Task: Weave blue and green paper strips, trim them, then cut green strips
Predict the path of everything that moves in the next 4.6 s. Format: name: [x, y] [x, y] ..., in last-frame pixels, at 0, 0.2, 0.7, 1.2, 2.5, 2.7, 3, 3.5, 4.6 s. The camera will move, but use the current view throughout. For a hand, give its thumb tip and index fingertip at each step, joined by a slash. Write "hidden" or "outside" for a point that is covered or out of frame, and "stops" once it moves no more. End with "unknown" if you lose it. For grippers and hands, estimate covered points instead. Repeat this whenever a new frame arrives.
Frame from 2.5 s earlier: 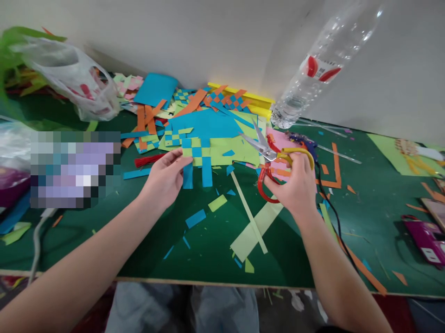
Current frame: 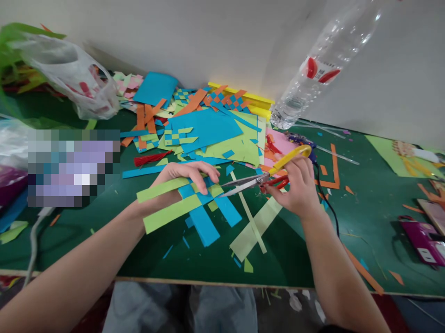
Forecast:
scissors with red and yellow handles: [266, 178] [264, 179] [264, 180] [260, 183] [259, 187] stops
left hand: [200, 193]/[203, 195] [200, 193]/[208, 199] [201, 194]/[207, 197] [193, 193]/[200, 194] [184, 191]/[197, 193] [187, 193]/[196, 194] [190, 191]/[200, 195] [193, 193]/[201, 191] [191, 192]/[188, 192]
right hand: [263, 183]/[272, 164] [261, 185]/[268, 167] [264, 184]/[270, 163] [258, 188]/[265, 165] [259, 191]/[267, 176] stops

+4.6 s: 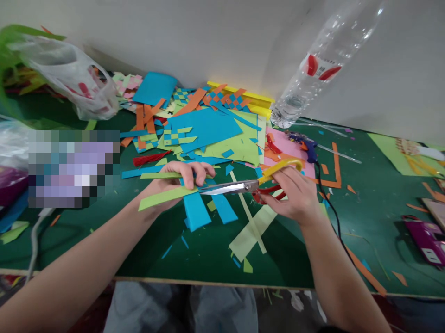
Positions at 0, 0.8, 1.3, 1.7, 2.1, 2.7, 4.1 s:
left hand: [189, 192]/[186, 192] [190, 194]/[188, 192] [197, 197]/[192, 195] [195, 196]/[191, 193] [196, 196]/[191, 193] [193, 195]/[185, 194] [191, 197]/[184, 196]

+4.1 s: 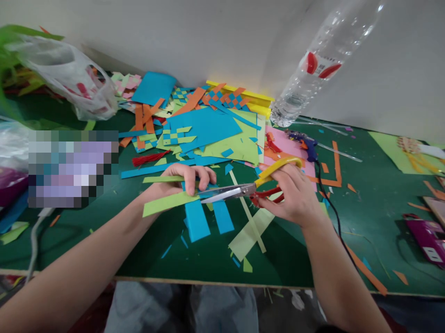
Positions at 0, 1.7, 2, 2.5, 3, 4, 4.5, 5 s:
scissors with red and yellow handles: [254, 188] [267, 163] stops
blue and green woven paper piece: [195, 192] [205, 172] [215, 185] [215, 185] [212, 186] [209, 191] [210, 191] [211, 195]
left hand: [189, 197]/[183, 195] [213, 176]/[208, 161] [223, 195]/[224, 176] [221, 193]/[222, 176] [220, 187]/[218, 180] [219, 193]/[219, 178] [223, 197]/[221, 173] [222, 200]/[224, 175]
right hand: [256, 194]/[262, 176] [268, 171]/[278, 159] [234, 195]/[235, 189] [250, 178]/[247, 181] [258, 172]/[256, 171] [254, 176]/[252, 187] [242, 188]/[236, 170] [219, 193]/[218, 190]

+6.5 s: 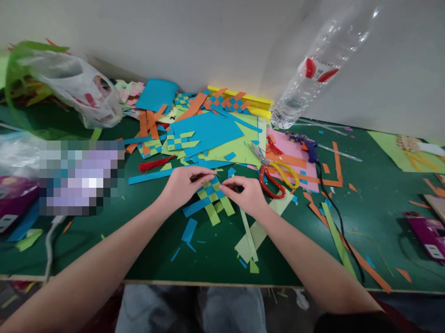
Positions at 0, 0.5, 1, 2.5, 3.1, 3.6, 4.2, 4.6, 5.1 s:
left hand: [215, 176]/[215, 175] [219, 184]/[217, 178] [218, 194]/[216, 179] [219, 189]/[214, 179] [220, 191]/[216, 193] [218, 188]/[213, 189] [217, 184]/[213, 181] [218, 188]/[216, 175] [219, 189]/[216, 178]

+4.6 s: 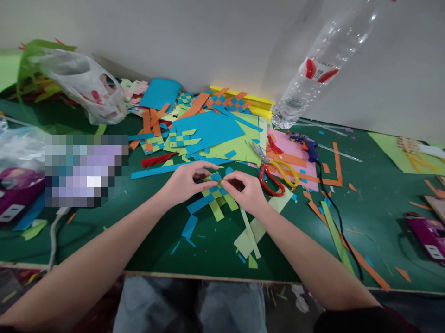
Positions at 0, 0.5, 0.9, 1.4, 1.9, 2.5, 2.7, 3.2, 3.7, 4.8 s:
blue and green woven paper piece: [213, 188] [213, 190] [212, 182] [192, 162] [191, 162] [206, 177] [212, 184] [215, 187] [219, 198] hidden
left hand: [219, 183]/[216, 172] [220, 185]/[217, 174] [214, 178]/[210, 168] [190, 151]/[187, 148] [190, 151]/[188, 149] [204, 167]/[203, 159] [212, 175]/[212, 169] [209, 172]/[209, 171] [231, 219]/[238, 188] [227, 217]/[239, 187]
right hand: [222, 182]/[223, 186] [222, 182]/[223, 186] [233, 177]/[229, 186] [231, 179]/[223, 183] [226, 181]/[221, 181] [239, 172]/[230, 171] [235, 176]/[228, 173] [227, 182]/[224, 178] [238, 176]/[231, 171] [200, 216]/[199, 182]

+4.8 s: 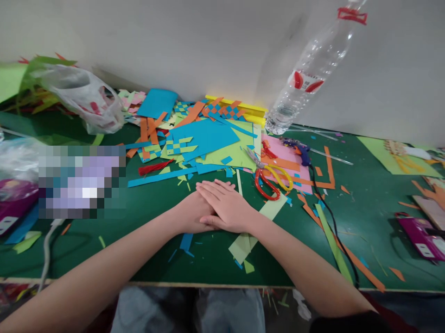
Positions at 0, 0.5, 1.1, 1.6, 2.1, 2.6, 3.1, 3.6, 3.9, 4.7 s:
left hand: [223, 222]/[235, 192] [224, 222]/[235, 194] [243, 216]/[241, 186] [256, 197]/[242, 175] [258, 197]/[248, 174] [255, 201]/[248, 179] [227, 217]/[233, 187] [225, 219]/[232, 192] [234, 217]/[239, 192] [209, 182]/[214, 179]
right hand: [197, 223]/[196, 188] [198, 226]/[197, 186] [195, 235]/[195, 189] [194, 232]/[194, 192] [194, 231]/[193, 189] [197, 231]/[194, 193] [197, 231]/[195, 190] [197, 235]/[193, 190] [197, 233]/[194, 192] [229, 183]/[224, 176]

